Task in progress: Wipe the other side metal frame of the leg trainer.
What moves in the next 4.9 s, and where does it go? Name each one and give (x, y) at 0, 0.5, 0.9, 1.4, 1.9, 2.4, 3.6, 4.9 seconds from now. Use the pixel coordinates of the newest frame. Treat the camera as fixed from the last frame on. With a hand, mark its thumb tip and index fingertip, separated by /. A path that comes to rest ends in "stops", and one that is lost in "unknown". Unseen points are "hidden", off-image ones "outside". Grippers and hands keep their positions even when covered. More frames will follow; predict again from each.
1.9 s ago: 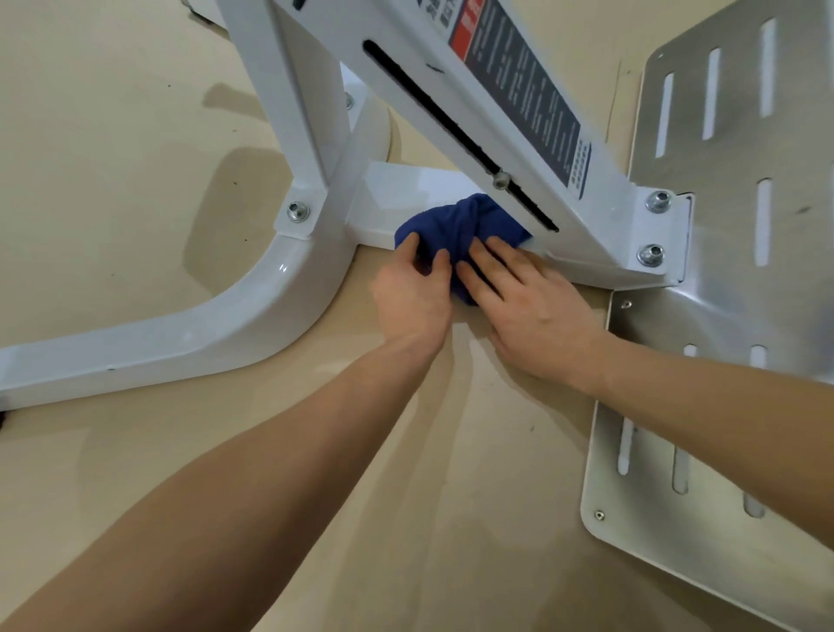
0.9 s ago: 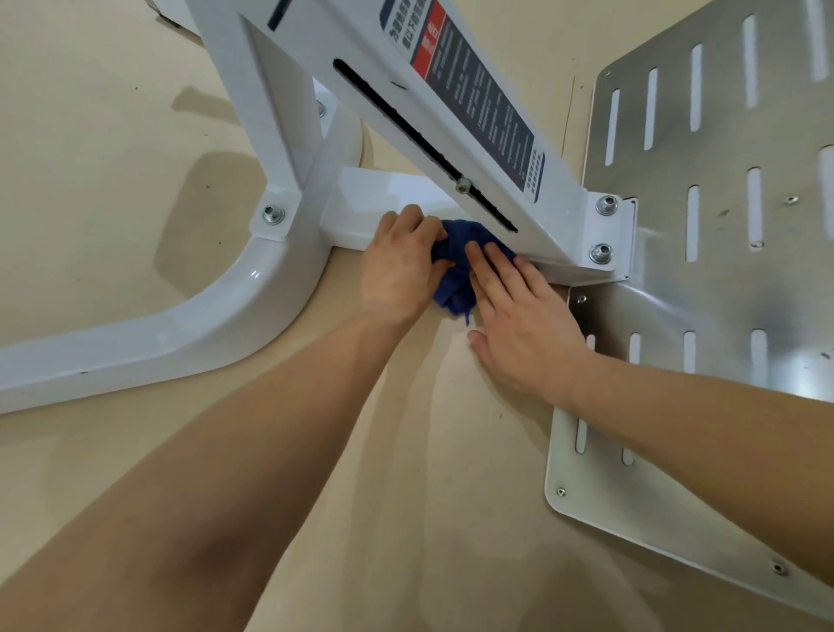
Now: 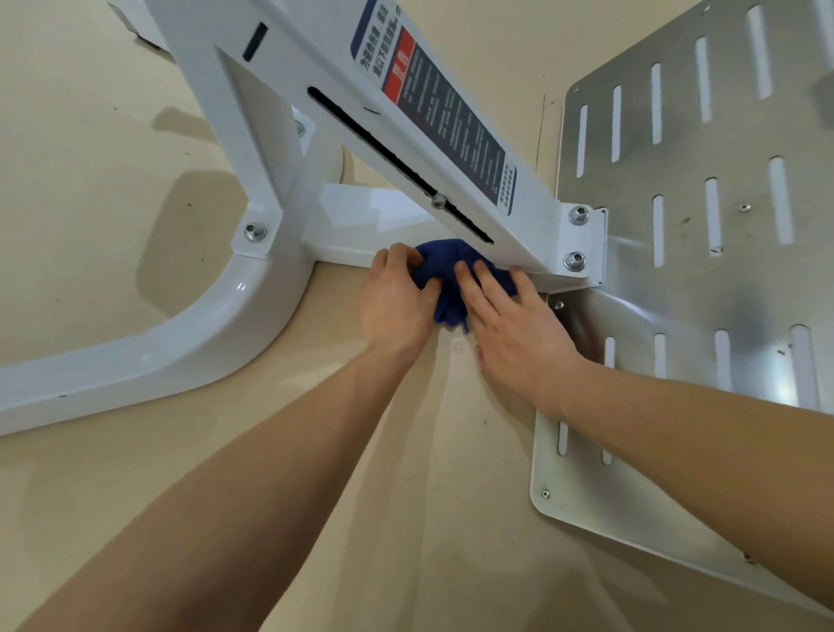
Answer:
blue cleaning cloth: (455, 274) (507, 290) (537, 294) (443, 282) (372, 240) (374, 246) (255, 263) (181, 349)
left hand: (432, 280)/(421, 263) (495, 297)/(495, 315) (518, 325)/(522, 312) (439, 324)/(428, 269) (364, 263)/(353, 226) (364, 262)/(360, 240) (239, 278)/(230, 252) (158, 382)/(160, 364)
right hand: (474, 331)/(462, 281) (518, 353)/(520, 306) (552, 360)/(555, 296) (468, 349)/(463, 284) (388, 286)/(380, 224) (394, 275)/(390, 229) (293, 258)/(287, 264) (215, 367)/(227, 348)

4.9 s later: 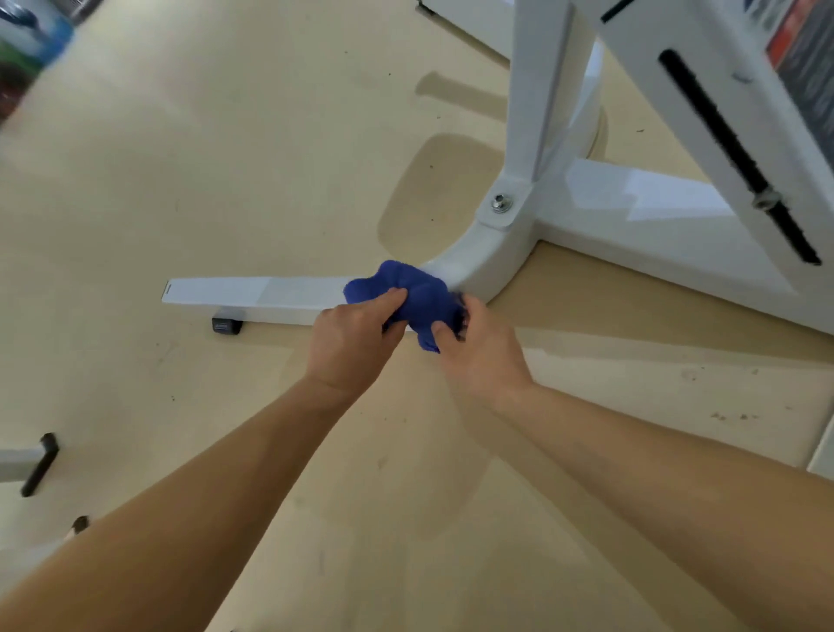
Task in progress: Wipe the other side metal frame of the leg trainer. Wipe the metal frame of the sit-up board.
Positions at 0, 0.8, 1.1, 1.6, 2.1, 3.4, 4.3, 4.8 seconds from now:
blue cleaning cloth: (414, 297) (726, 523) outside hidden hidden hidden hidden hidden
left hand: (392, 320)/(398, 305) (546, 512)/(536, 483) outside unknown
right hand: (438, 321)/(447, 306) (749, 535)/(708, 485) outside unknown

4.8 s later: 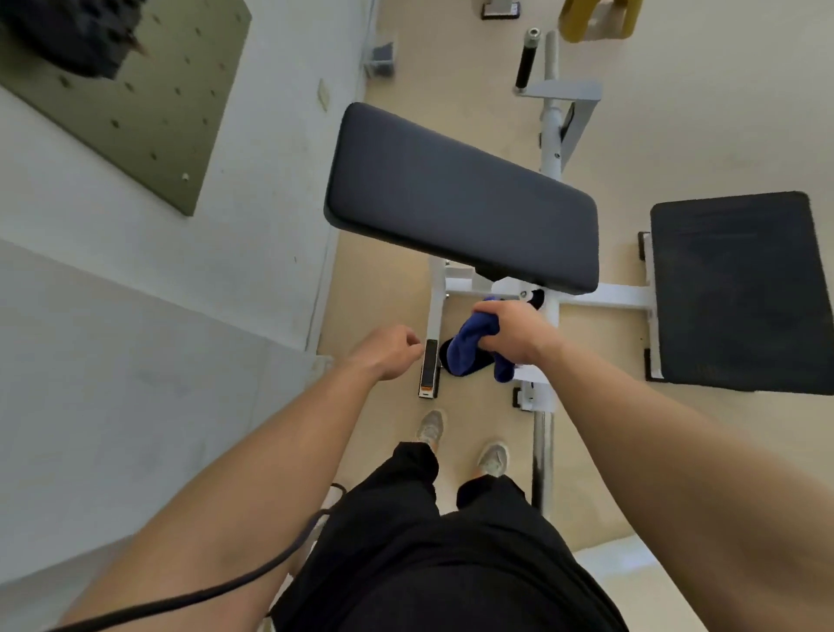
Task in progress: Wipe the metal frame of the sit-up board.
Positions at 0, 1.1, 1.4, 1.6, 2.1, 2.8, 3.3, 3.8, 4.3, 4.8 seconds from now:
blue cleaning cloth: (476, 340) (403, 351) (409, 337) (418, 328) (434, 310) (433, 317) (438, 305) (429, 325) (432, 332) (434, 314)
left hand: (422, 344)/(419, 344) (361, 351)/(364, 353) (392, 333)/(395, 335) (403, 322)/(406, 324) (424, 307)/(426, 300) (420, 310)/(416, 304) (429, 302)/(432, 308) (418, 324)/(419, 332) (429, 334)/(431, 331) (430, 316)/(432, 317)
right hand: (483, 339)/(475, 323) (406, 350)/(401, 338) (411, 339)/(407, 325) (420, 331)/(417, 320) (435, 315)/(438, 295) (439, 313)/(448, 307) (441, 306)/(437, 310) (434, 321)/(441, 314) (436, 329)/(435, 332) (437, 311)/(438, 314)

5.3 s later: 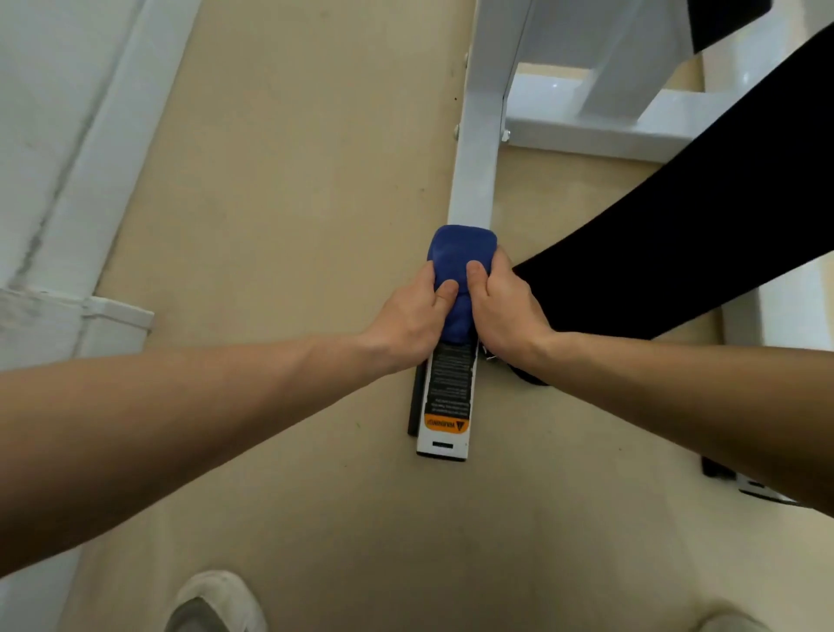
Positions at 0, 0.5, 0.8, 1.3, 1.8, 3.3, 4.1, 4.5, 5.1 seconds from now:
blue cleaning cloth: (461, 271) (447, 405) (453, 336) (449, 373) (465, 235) (497, 97) outside outside outside
left hand: (452, 276)/(456, 274) (434, 415)/(440, 381) (437, 338)/(442, 329) (437, 377)/(442, 350) (453, 243)/(457, 240) (469, 108)/(480, 105) outside outside outside
right hand: (476, 254)/(474, 255) (455, 403)/(457, 369) (467, 330)/(466, 325) (455, 371)/(457, 343) (480, 236)/(474, 233) (503, 105)/(497, 96) outside outside outside

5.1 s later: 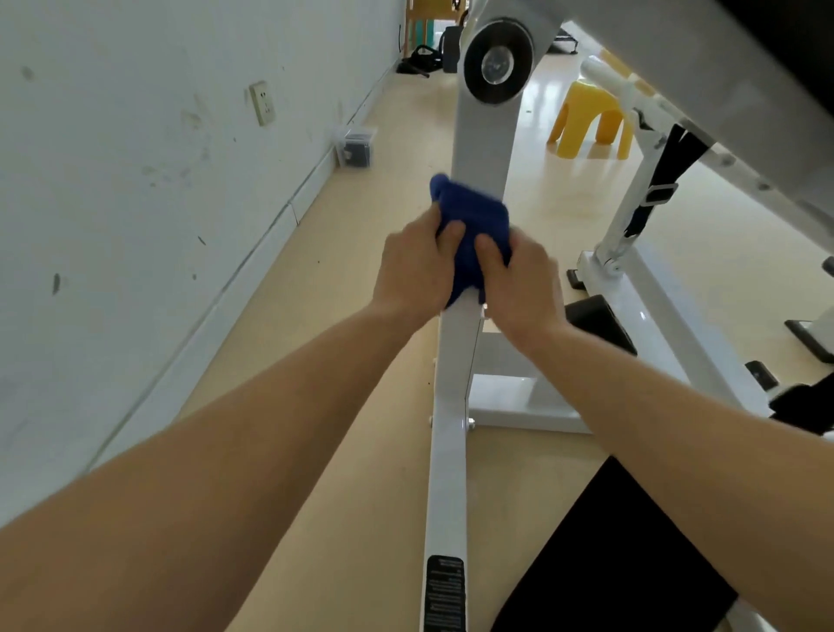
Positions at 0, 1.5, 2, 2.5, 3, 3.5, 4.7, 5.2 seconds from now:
blue cleaning cloth: (470, 229) (453, 363) (447, 398) (442, 498) outside (445, 530) (495, 351) (493, 372)
left hand: (449, 219)/(460, 233) (434, 353)/(440, 363) (434, 392)/(436, 402) (432, 499)/(433, 518) outside (435, 530)/(431, 524) (419, 389)/(424, 385) (399, 396)/(407, 394)
right hand: (487, 233)/(477, 242) (470, 357)/(464, 365) (462, 391)/(465, 399) (455, 492)/(462, 513) outside (458, 533)/(457, 525) (499, 359)/(507, 354) (496, 366)/(505, 362)

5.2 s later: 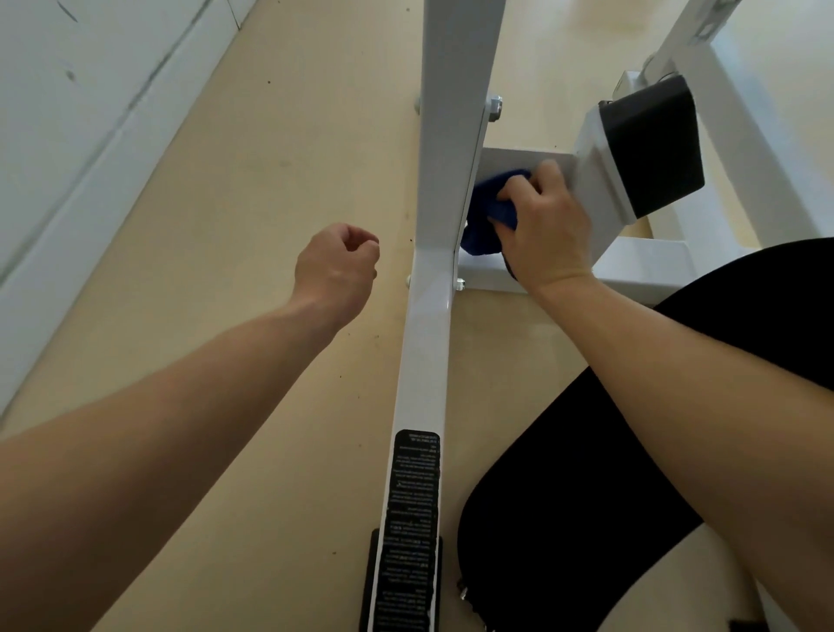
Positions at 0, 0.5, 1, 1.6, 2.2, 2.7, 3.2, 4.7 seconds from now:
blue cleaning cloth: (494, 215) (555, 241) (534, 251) (545, 284) (479, 271) (486, 285) (490, 288) (616, 308)
left hand: (364, 242)/(376, 241) (407, 246)/(416, 249) (410, 249)/(417, 251) (421, 263)/(434, 268) (378, 242)/(402, 265) (381, 249)/(407, 269) (392, 242)/(416, 269) (528, 299)/(534, 305)
right hand: (499, 205)/(512, 201) (572, 235)/(584, 219) (565, 214)/(584, 209) (585, 253)/(600, 246) (464, 286)/(472, 243) (493, 299)/(497, 246) (502, 288)/(497, 248) (624, 289)/(635, 250)

